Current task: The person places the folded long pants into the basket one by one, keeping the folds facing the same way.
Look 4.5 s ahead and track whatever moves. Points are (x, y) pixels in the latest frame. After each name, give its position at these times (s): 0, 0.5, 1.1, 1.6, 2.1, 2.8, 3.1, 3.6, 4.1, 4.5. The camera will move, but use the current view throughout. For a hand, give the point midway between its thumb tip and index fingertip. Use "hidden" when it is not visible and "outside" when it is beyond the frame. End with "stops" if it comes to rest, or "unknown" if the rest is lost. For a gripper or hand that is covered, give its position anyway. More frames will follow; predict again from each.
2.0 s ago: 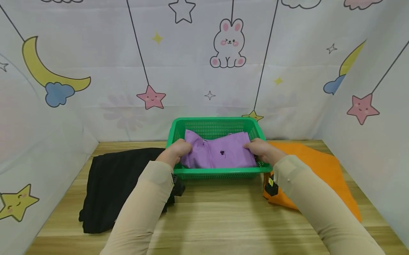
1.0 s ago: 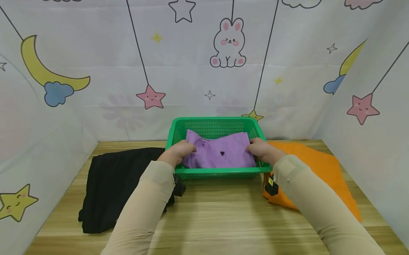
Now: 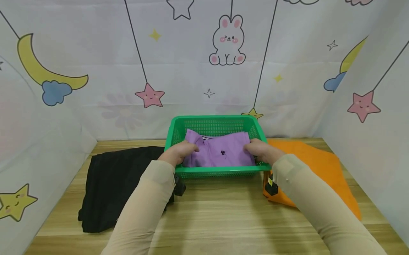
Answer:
left hand: (192, 146) (193, 146) (192, 145) (190, 142) (191, 140) (186, 139) (186, 139) (186, 141) (187, 143) (187, 145)

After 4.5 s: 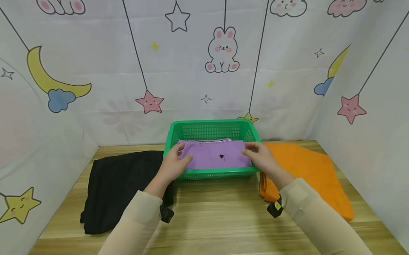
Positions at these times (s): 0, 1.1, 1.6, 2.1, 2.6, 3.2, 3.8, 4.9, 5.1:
left hand: (186, 148) (186, 153) (186, 154) (189, 156) (194, 155) (200, 155) (207, 155) (215, 157) (217, 157)
right hand: (239, 147) (238, 151) (238, 153) (241, 154) (243, 153) (247, 153) (250, 152) (257, 153) (259, 153)

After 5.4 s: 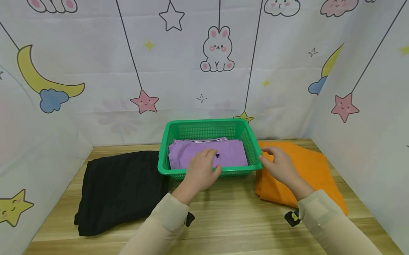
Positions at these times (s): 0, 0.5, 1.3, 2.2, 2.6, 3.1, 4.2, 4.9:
left hand: (215, 157) (219, 158) (223, 159) (228, 160) (230, 161) (232, 163) unknown
right hand: (256, 152) (259, 153) (262, 156) (266, 159) (267, 160) (269, 162) (273, 166) (276, 167)

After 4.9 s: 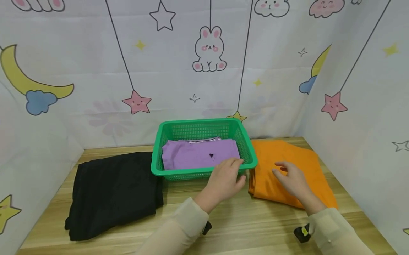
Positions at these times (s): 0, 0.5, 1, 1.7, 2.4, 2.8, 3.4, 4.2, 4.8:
left hand: (239, 167) (243, 169) (246, 171) (253, 173) (257, 175) (260, 177) (262, 179) stops
right hand: (269, 165) (272, 167) (274, 168) (278, 170) (282, 171) unknown

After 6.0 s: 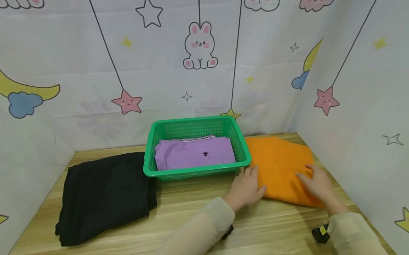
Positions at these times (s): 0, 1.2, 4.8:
right hand: (296, 167) (303, 166) (306, 174)

